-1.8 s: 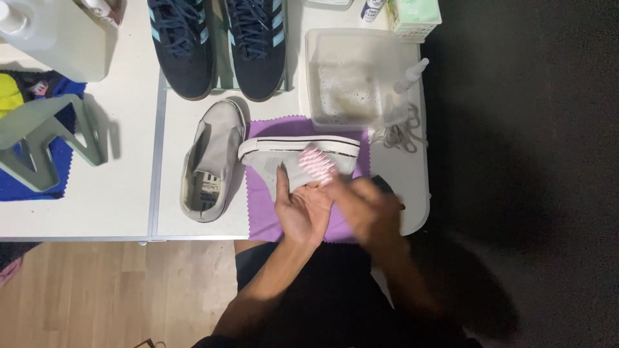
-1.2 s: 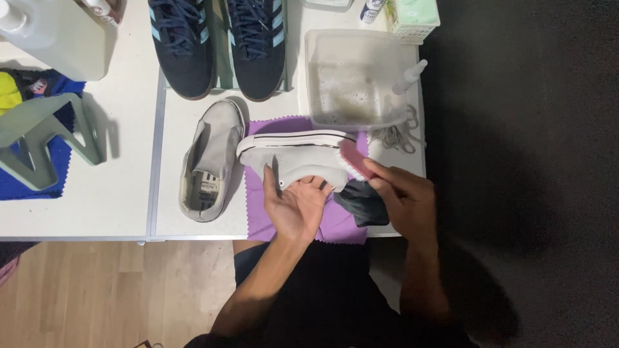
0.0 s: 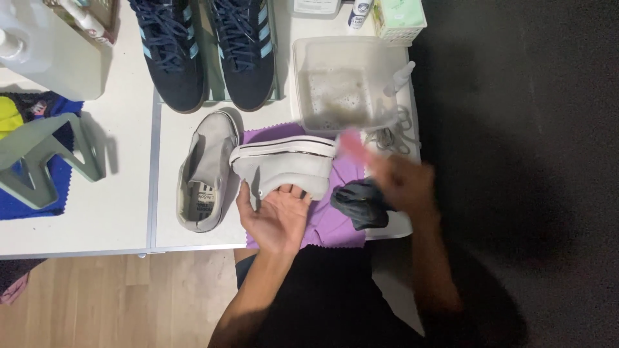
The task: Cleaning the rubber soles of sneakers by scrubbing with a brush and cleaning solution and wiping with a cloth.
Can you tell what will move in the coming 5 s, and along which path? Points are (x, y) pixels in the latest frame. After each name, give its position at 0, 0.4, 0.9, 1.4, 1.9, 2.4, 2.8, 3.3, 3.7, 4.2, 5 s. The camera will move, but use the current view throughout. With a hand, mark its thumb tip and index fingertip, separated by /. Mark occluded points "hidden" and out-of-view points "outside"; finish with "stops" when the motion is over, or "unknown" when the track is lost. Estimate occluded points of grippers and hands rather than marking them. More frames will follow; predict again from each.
light grey sneaker with yellow sole: (285, 164) (273, 158) (274, 156) (285, 162) (284, 170) (292, 166) (276, 163) (292, 170) (287, 169) (293, 166) (290, 162)
pink scrubbing brush: (360, 152) (367, 113) (381, 116) stops
dark grey and yellow cloth: (361, 204) (361, 204) (350, 198) (317, 172) (326, 167) (365, 211) (313, 175) (368, 178) (322, 173) (378, 188) (372, 196)
left hand: (244, 185)/(269, 174) (236, 176)/(254, 174) (239, 175)/(254, 164) (251, 180)/(292, 156) (273, 205)/(301, 179) (247, 203)/(292, 180) (261, 194)/(302, 171) (266, 201)/(299, 181) (258, 197)/(296, 178) (264, 190)/(298, 167) (257, 191)/(283, 171)
right hand: (363, 161)/(359, 149) (362, 107)/(380, 101) (361, 191)/(367, 173) (328, 184)/(326, 159) (292, 197)/(291, 179) (387, 202)/(385, 198) (284, 185)/(282, 167) (388, 172)/(393, 138) (308, 197)/(302, 178) (391, 171)/(387, 159) (392, 184)/(394, 175)

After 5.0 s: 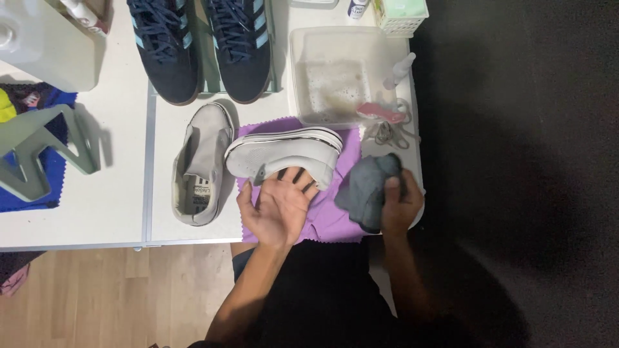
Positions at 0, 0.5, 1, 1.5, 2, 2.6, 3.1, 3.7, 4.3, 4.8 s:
light grey sneaker with yellow sole: (285, 156) (284, 167) (278, 190) (275, 195) (277, 198) (277, 197) (285, 197) (286, 194) (264, 185) (259, 183)
dark grey and yellow cloth: (368, 191) (337, 208) (373, 192) (363, 184) (369, 182) (369, 182) (369, 182) (369, 182) (369, 182) (379, 185)
left hand: (251, 185)/(278, 165) (320, 190)/(304, 185) (320, 241)/(314, 221) (304, 221)/(285, 224) (285, 215)/(277, 197) (257, 156)/(249, 142) (265, 188)/(264, 159) (270, 181)/(244, 154) (242, 177)/(265, 163) (228, 159)/(259, 155)
right hand: (390, 179)/(391, 169) (351, 212)/(356, 196) (388, 170)/(388, 159) (366, 169)/(366, 162) (296, 221)/(298, 193) (310, 201)/(304, 191) (313, 189)/(301, 185) (316, 183)/(310, 179) (319, 184)/(315, 173) (392, 179)/(390, 172)

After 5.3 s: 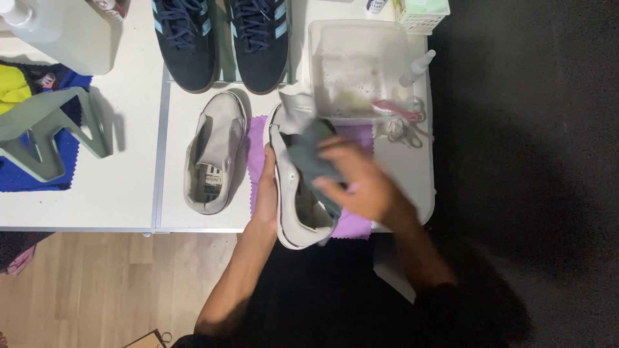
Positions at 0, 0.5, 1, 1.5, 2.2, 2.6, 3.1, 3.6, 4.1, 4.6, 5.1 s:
light grey sneaker with yellow sole: (296, 176) (302, 186) (294, 174) (299, 172) (298, 175) (308, 179) (292, 167) (292, 165) (293, 162) (299, 179) (294, 175)
dark grey and yellow cloth: (314, 162) (331, 164) (375, 210) (311, 196) (327, 183) (340, 176) (318, 185) (371, 186) (309, 208) (349, 194) (360, 198)
left hand: (269, 139)/(308, 145) (275, 145)/(300, 155) (271, 138)/(296, 149) (268, 157)/(304, 153) (263, 153)/(304, 159) (278, 157)/(315, 160) (260, 147)/(301, 144) (257, 146)/(287, 138) (255, 149)/(294, 144) (256, 146)/(297, 150) (253, 144)/(279, 144)
right hand: (322, 185)/(331, 155) (319, 202)/(313, 193) (409, 194)/(399, 180) (305, 170)/(303, 145) (309, 179)/(297, 152) (296, 199)/(289, 147) (321, 225)/(295, 195) (396, 171)/(378, 140) (282, 240)/(292, 206) (360, 181)/(348, 191) (379, 201)/(374, 174)

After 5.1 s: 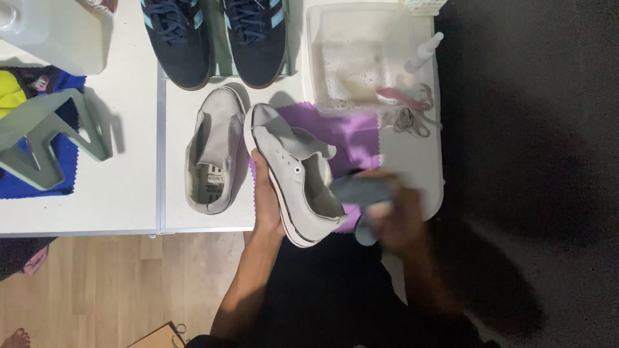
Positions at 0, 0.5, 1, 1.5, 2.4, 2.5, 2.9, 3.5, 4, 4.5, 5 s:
light grey sneaker with yellow sole: (295, 174) (309, 181) (300, 170) (313, 177) (316, 187) (315, 189) (281, 173) (297, 165) (295, 164) (290, 191) (283, 184)
pink scrubbing brush: (403, 99) (403, 99) (403, 99) (403, 99) (403, 99) (403, 99) (403, 99) (403, 99) (403, 99) (397, 100) (360, 54)
dark grey and yellow cloth: (364, 196) (350, 215) (336, 198) (337, 217) (315, 244) (316, 250) (372, 194) (360, 197) stops
left hand: (250, 144)/(279, 141) (278, 150)/(297, 151) (267, 134)/(291, 138) (304, 152)/(291, 143) (239, 159)/(277, 123) (231, 152)/(276, 116) (204, 138)/(245, 109) (247, 117)/(276, 109) (280, 146)/(298, 139) (255, 178)/(298, 168) (250, 167)/(302, 153)
right hand: (384, 200)/(378, 171) (322, 180)/(321, 166) (330, 230)/(314, 215) (339, 169)/(334, 157) (361, 172)/(349, 171) (357, 172)/(346, 172) (388, 168)/(377, 176) (305, 238)/(330, 172) (325, 196)/(344, 146) (410, 101)/(420, 101) (378, 76)/(369, 61)

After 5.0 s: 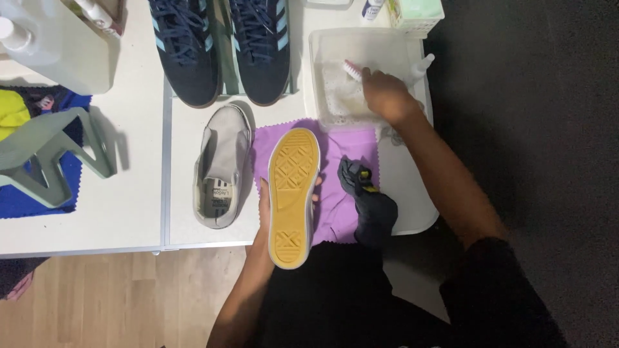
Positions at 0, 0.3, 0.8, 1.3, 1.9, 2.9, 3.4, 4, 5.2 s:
light grey sneaker with yellow sole: (292, 196) (294, 192) (297, 197) (309, 194) (307, 202) (306, 211) (308, 204) (303, 201) (301, 212)
pink scrubbing brush: (360, 73) (346, 106) (413, 52) (405, 105) (341, 153) (342, 152) (346, 145) (333, 187) (341, 172)
left hand: (261, 181)/(310, 166) (265, 177)/(311, 171) (268, 184)/(313, 172) (280, 177)/(313, 167) (284, 184)/(305, 175) (280, 199)/(291, 191) (287, 192)/(310, 186) (285, 187)/(309, 178) (272, 179)/(298, 164)
right hand: (377, 93)/(368, 80) (352, 118)/(355, 102) (429, 83)/(420, 69) (419, 106)/(419, 107) (343, 173)/(330, 164) (342, 185)/(340, 179) (344, 176)/(345, 174) (339, 195)/(342, 189) (355, 169)/(354, 169)

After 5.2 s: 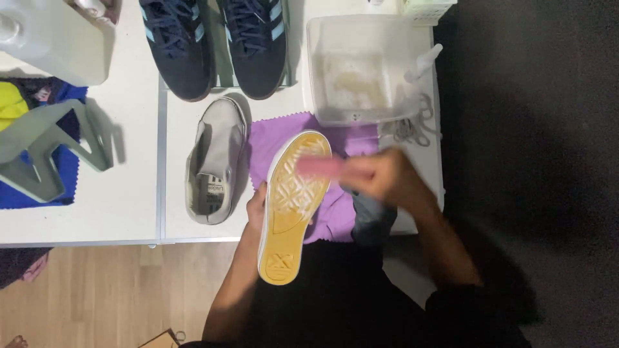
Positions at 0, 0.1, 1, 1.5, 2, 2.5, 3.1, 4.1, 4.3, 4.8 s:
light grey sneaker with yellow sole: (291, 206) (293, 200) (286, 172) (286, 168) (300, 181) (295, 174) (285, 168) (284, 169) (286, 168) (290, 175)
pink scrubbing brush: (329, 167) (331, 141) (397, 57) (403, 94) (304, 229) (297, 245) (310, 182) (305, 220) (308, 219) (311, 250)
left hand: (261, 171)/(290, 155) (259, 176)/(288, 160) (246, 157)/(294, 142) (253, 150)/(290, 141) (269, 154)/(303, 145) (270, 146)/(300, 142) (254, 149)/(285, 142) (258, 149)/(286, 143) stops
right hand: (344, 165)/(343, 164) (338, 171)/(346, 169) (398, 64)/(424, 84) (411, 113)/(411, 111) (333, 162)/(333, 160) (326, 163)/(327, 160) (328, 227)/(318, 220) (321, 227)/(320, 221) (321, 225)/(321, 216) (329, 230)/(326, 225)

